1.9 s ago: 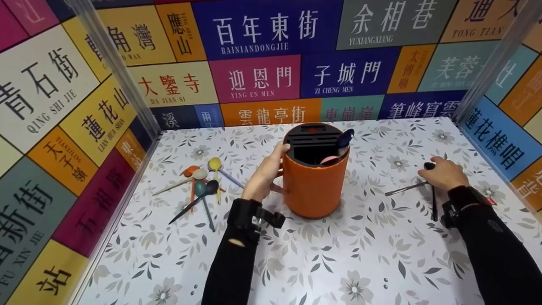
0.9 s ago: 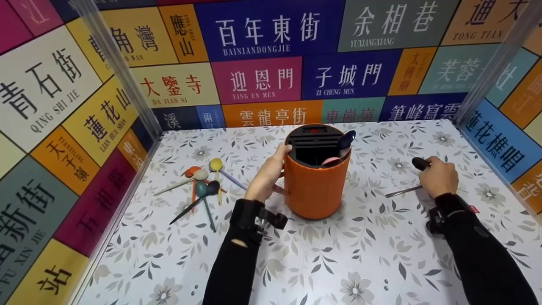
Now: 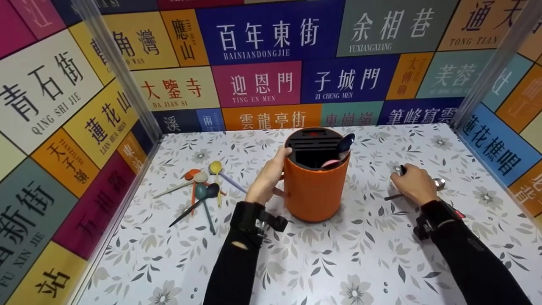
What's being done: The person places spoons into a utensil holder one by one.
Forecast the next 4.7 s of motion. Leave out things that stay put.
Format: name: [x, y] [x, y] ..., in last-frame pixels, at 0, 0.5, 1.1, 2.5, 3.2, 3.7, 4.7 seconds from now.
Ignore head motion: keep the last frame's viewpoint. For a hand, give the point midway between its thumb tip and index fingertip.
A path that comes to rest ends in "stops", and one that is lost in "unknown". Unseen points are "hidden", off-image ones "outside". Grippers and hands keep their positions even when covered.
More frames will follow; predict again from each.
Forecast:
glossy black spoon: [406, 175] [391, 169] [390, 178] [389, 128] [368, 136] [355, 138] [347, 136]
right hand: [403, 173] [387, 168] [381, 161] [415, 96] [381, 114] [363, 114] [343, 114]

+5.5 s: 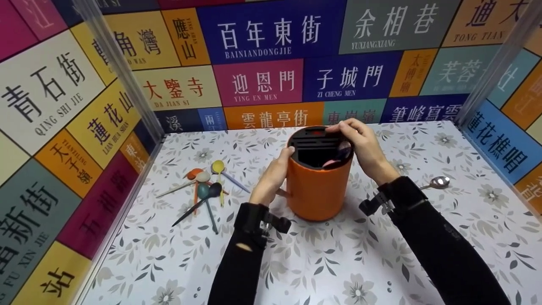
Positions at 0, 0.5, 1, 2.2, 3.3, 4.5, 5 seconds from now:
silver metal spoon: [423, 187] [423, 187] [423, 187] [423, 187] [421, 194] [385, 187] [374, 181]
right hand: [341, 123] [353, 113] [372, 115] [427, 156] [428, 182] [378, 187] [366, 179]

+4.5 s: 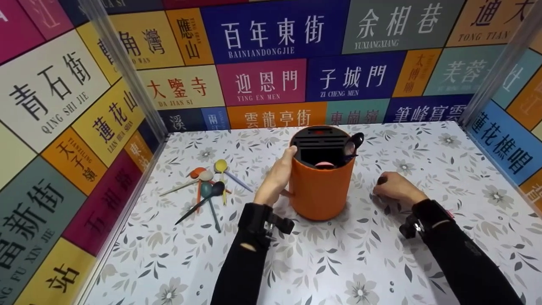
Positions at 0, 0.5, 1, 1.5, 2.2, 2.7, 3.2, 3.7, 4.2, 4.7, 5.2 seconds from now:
silver metal spoon: [386, 185] [375, 178] [383, 188] [378, 185] [384, 163] [397, 145] [389, 139] [367, 144] [357, 148] [356, 149] [349, 148]
right hand: [380, 187] [369, 179] [375, 173] [380, 164] [398, 139] [425, 121] [417, 114] [377, 125] [360, 127] [359, 127] [354, 123]

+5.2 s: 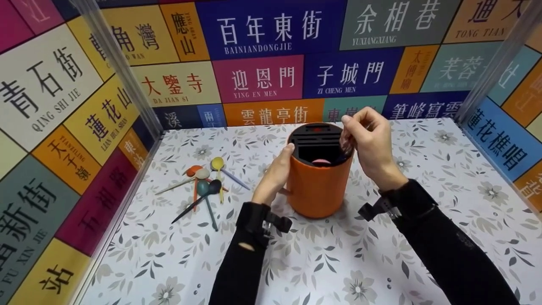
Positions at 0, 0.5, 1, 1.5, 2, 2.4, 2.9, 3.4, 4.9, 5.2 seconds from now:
right hand: [353, 120] [363, 115] [378, 111] [392, 107] [390, 107] [376, 121] [352, 140] [342, 135] [348, 147] [349, 146]

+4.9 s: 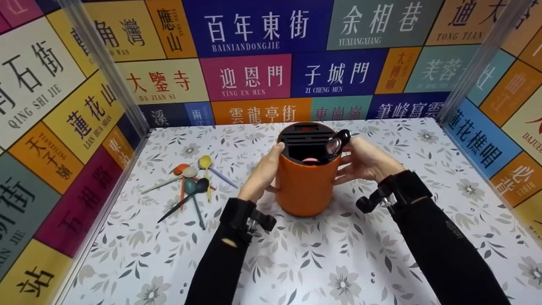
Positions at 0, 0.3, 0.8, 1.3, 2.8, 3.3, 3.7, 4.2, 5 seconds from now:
matte dark navy spoon: [185, 200] [185, 200] [185, 201] [184, 201] [212, 177] [225, 176] [230, 174] [243, 189] [246, 146]
left hand: [288, 141] [284, 141] [230, 161] [203, 182] [224, 167] [240, 173] [243, 174] [259, 165] [250, 119]

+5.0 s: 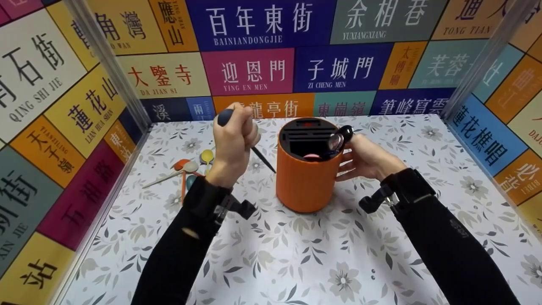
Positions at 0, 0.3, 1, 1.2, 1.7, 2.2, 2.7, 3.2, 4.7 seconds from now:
matte dark navy spoon: [247, 141] [256, 128] [298, 123] [305, 123] [314, 126] [327, 146] stops
left hand: [251, 113] [258, 97] [311, 101] [322, 107] [335, 111] [318, 85] [293, 70] [264, 80] [211, 163]

